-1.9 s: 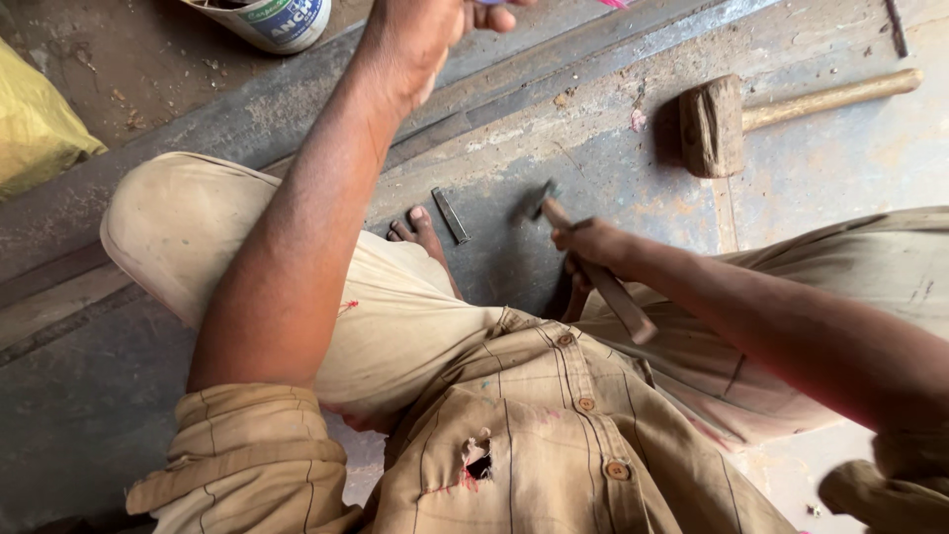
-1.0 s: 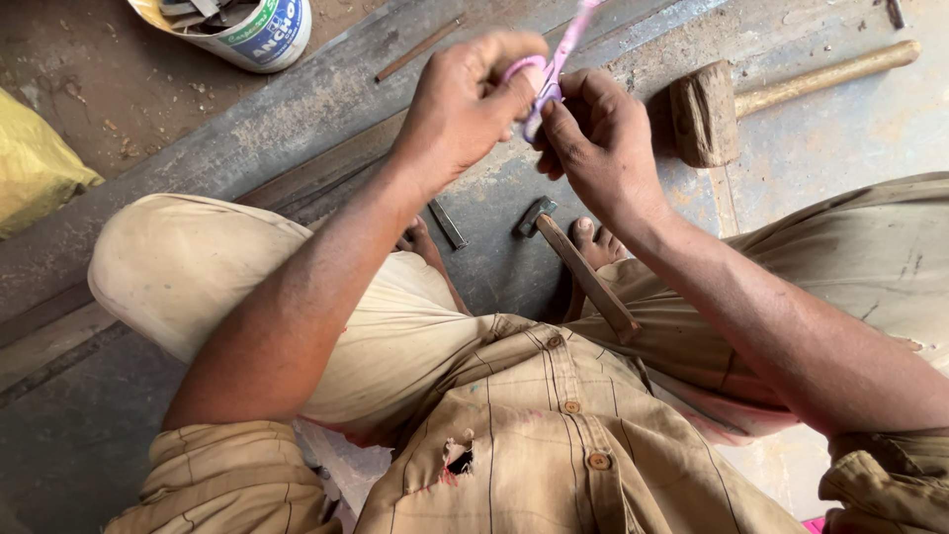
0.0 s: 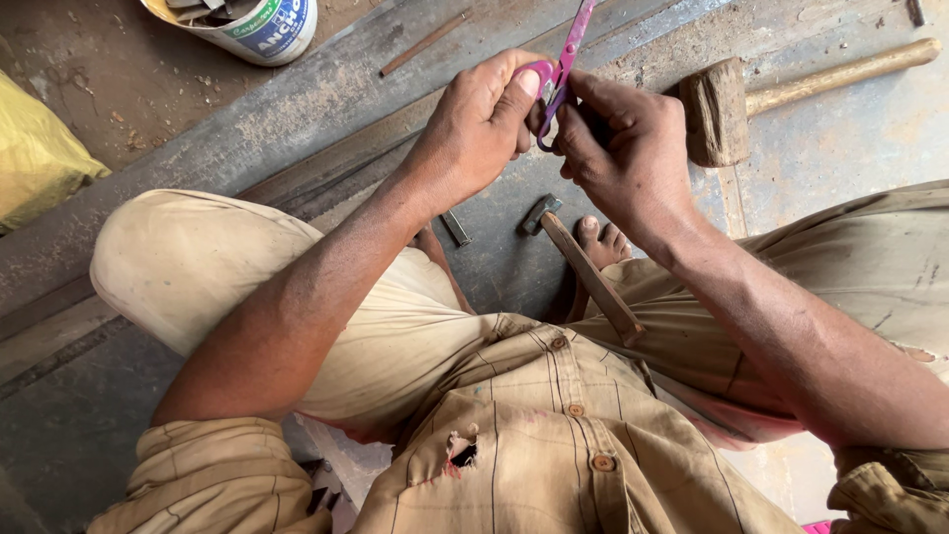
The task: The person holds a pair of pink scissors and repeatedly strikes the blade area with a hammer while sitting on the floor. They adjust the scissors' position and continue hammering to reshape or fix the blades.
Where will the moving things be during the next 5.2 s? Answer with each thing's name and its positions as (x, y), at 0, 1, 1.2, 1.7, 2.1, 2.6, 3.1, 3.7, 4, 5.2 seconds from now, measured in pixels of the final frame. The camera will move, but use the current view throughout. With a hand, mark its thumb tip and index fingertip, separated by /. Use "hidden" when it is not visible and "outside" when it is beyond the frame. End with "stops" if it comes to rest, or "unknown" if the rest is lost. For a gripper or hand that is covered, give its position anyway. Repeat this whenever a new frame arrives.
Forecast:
pink scissors with purple handle: (564, 68) (526, 71) (532, 69) (533, 73) (536, 78) (569, 87) (593, 85) (595, 67) (570, 34) hidden
left hand: (535, 77)/(552, 73) (501, 102)/(516, 74) (510, 102)/(518, 72) (510, 107)/(524, 76) (514, 117)/(529, 94) (524, 103)/(546, 95) (551, 110)/(574, 95) (535, 92)/(542, 64) (510, 32)/(519, 30) outside
right hand: (560, 107)/(549, 75) (560, 112)/(559, 115) (565, 112)/(564, 114) (553, 126)/(556, 127) (555, 121)/(550, 104) (573, 104)/(564, 115) (587, 97)/(583, 117) (601, 78)/(587, 96) (595, 86)/(584, 77) (509, 186)/(524, 194)

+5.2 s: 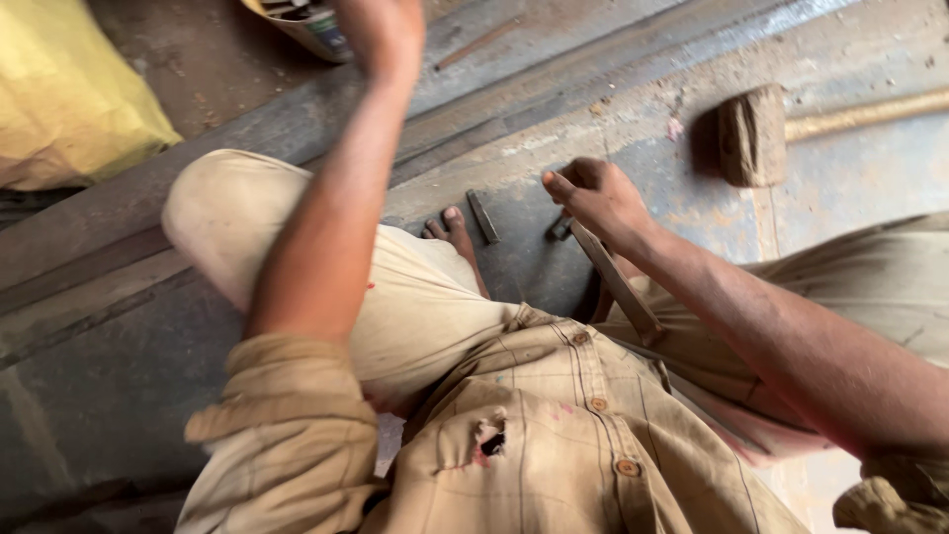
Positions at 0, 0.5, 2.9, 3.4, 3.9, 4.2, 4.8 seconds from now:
pink scissors with purple handle: hidden (437, 8) hidden (443, 21) (436, 24) (432, 26) (472, 3)
small metal hammer with wooden handle: (607, 271) (607, 271) (515, 37) (502, 45) (505, 48) (489, 52) (599, 177)
left hand: outside (426, 20)/(427, 17) (448, 19)/(430, 8) (447, 22)/(432, 10) unknown
right hand: (543, 175)/(557, 190) (541, 182)/(556, 192) (514, 53)/(516, 19) (510, 66)/(507, 11) (512, 60)/(508, 42) (505, 69)/(501, 52) (579, 162)/(576, 156)

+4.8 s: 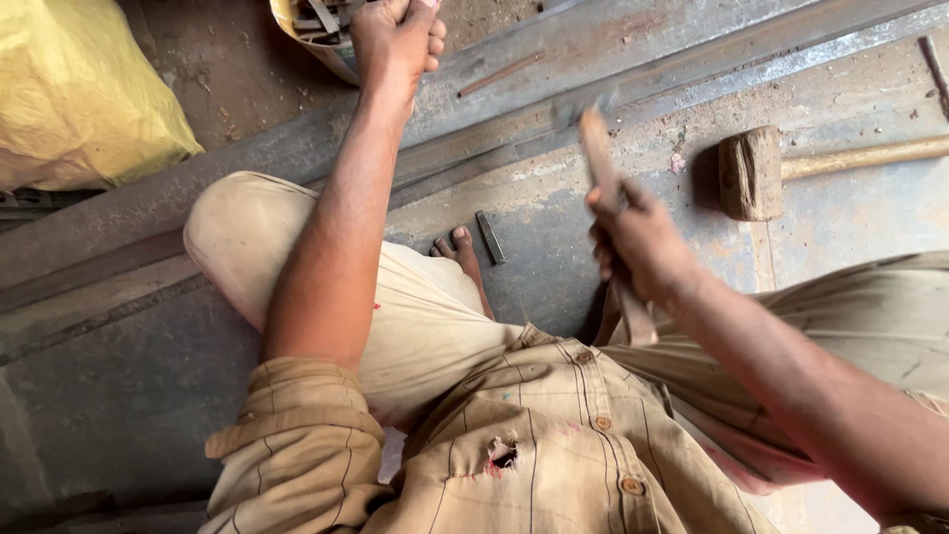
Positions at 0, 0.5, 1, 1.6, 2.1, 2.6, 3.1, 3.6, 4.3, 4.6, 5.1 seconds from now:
pink scissors with purple handle: (493, 42) (550, 17) (615, 77) (634, 49) (604, 99) (522, 98) (457, 102) (495, 82) (511, 85) (520, 86) (509, 85)
small metal hammer with wooden handle: (612, 215) (499, 251) (499, 251) (499, 251) (499, 251) (499, 251) (499, 251) (487, 242) (607, 176) (604, 205) (601, 133)
left hand: outside/(443, 13) (532, 20)/(540, 35) (560, 81)/(591, 69) (595, 99)/(606, 45) (586, 104)/(589, 79) (531, 118)/(525, 100) (466, 107)/(455, 113) (501, 95)/(482, 86) (515, 93)/(493, 90) (518, 97)/(504, 94) (513, 93)/(488, 77)
right hand: (592, 200)/(589, 193) (576, 195)/(620, 160) (660, 94)/(657, 70) (679, 83)/(690, 42) (639, 82)/(618, 53) (526, 77)/(517, 53) (532, 213)/(544, 194) (511, 279)/(516, 245) (596, 167)/(588, 172) (670, 98)/(606, 133) (632, 128)/(627, 63)

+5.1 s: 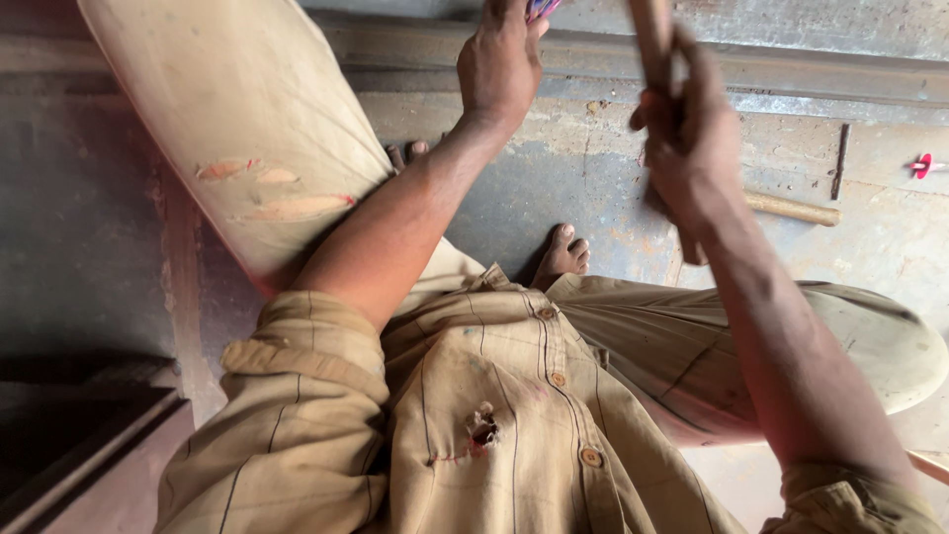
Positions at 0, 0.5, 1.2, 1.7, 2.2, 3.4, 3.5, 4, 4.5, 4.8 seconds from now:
pink scissors with purple handle: (540, 9) (544, 16) (541, 15) (538, 14) (499, 11) (630, 57) (646, 85) (699, 89) (641, 75) (639, 87)
small metal hammer with wooden handle: (663, 96) (617, 59) (604, 60) (616, 47) (600, 98) (565, 177) stops
left hand: (539, 20)/outside (548, 25)/(529, 12) (545, 26)/(526, 17) (540, 24)/(525, 19) (524, 8)/(511, 6) (630, 98)/(640, 77) (630, 118)/(642, 94) outside (630, 5)/(624, 14) (635, 13)/(640, 12)
right hand: (654, 108)/(680, 39) (620, 89)/(639, 30) (612, 88)/(633, 33) (611, 81)/(635, 24) (616, 140)/(615, 120) (628, 143)/(634, 134) (667, 99)/(660, 96) (756, 88)/(740, 93) (679, 103)/(652, 112) (665, 117)/(625, 107)

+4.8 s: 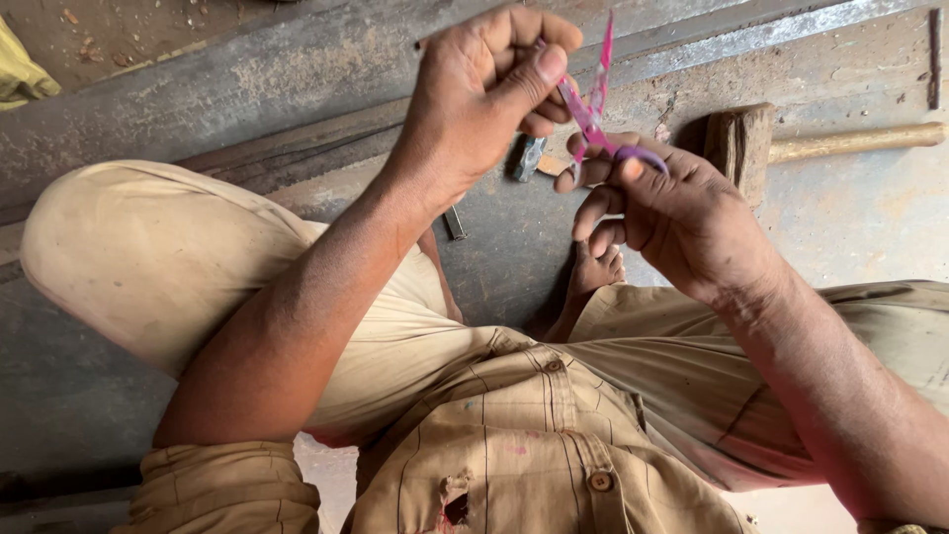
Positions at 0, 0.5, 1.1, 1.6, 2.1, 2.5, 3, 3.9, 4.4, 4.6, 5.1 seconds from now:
pink scissors with purple handle: (592, 132) (608, 126) (605, 120) (599, 136) (602, 130) (541, 85) (547, 70) (553, 77) (556, 87) (554, 80) (557, 76)
small metal hammer with wooden handle: (556, 166) (556, 166) (556, 166) (556, 166) (556, 166) (556, 166) (583, 184) (660, 87) (640, 75) (631, 75) (627, 220)
left hand: (559, 55)/(569, 42) (600, 114)/(591, 121) (604, 119)/(593, 122) (601, 123)/(600, 123) (598, 125)/(599, 128) (549, 79)/(547, 94) (558, 56)/(551, 91) (560, 62)/(549, 110) (563, 63)/(554, 115) (563, 61)/(554, 109) (563, 59)/(563, 79)
right hand: (631, 161)/(584, 154) (641, 168)/(601, 152) (626, 172)/(594, 160) (613, 198)/(573, 166) (607, 193)/(571, 179) (582, 210)/(615, 163) (597, 207)/(608, 178) (657, 113)/(676, 125) (647, 100)/(662, 113) (638, 103)/(658, 113) (609, 196)/(614, 215)

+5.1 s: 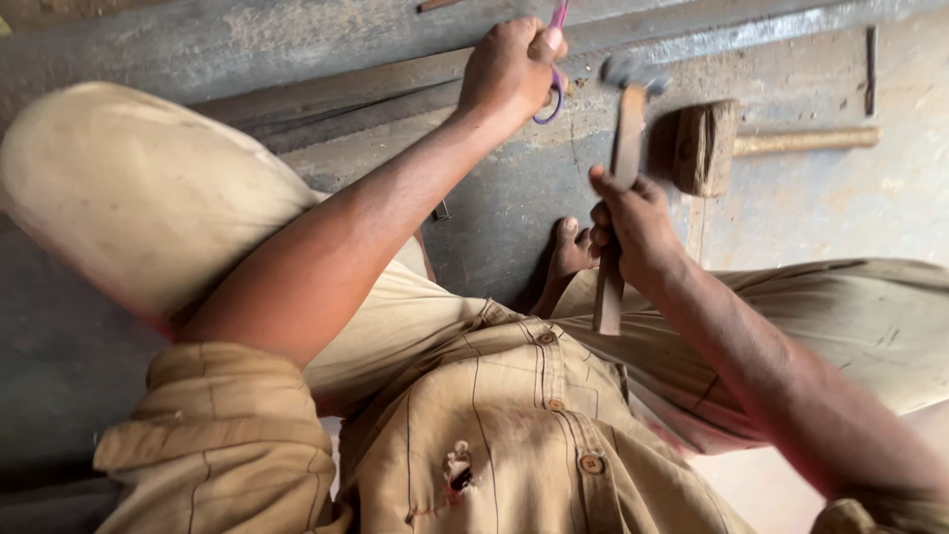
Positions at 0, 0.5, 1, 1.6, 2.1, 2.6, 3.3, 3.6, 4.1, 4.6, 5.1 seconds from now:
pink scissors with purple handle: (553, 52) (592, 66) (579, 98) (588, 92) (608, 100) (616, 107) (616, 98) (611, 97) (614, 95) (625, 110) (614, 126)
small metal hammer with wooden handle: (620, 185) (592, 252) stops
left hand: (560, 35)/(558, 56) (584, 90)/(597, 73) (553, 105)/(563, 90) (562, 103)/(574, 95) (592, 121)/(609, 112) (597, 124)/(614, 115) (595, 120)/(611, 106) (591, 118)/(608, 107) (582, 108)/(602, 96) (596, 132)/(615, 113) (602, 133)/(618, 147)
right hand: (597, 173)/(600, 191) (605, 147)/(568, 155) (611, 132)/(598, 164) (610, 135)/(608, 177) (606, 162)/(583, 178) (619, 170)/(586, 176) (625, 168)/(578, 162) (629, 171)/(576, 170) (633, 171)/(572, 160) (619, 180)/(578, 179) (610, 163)/(584, 183)

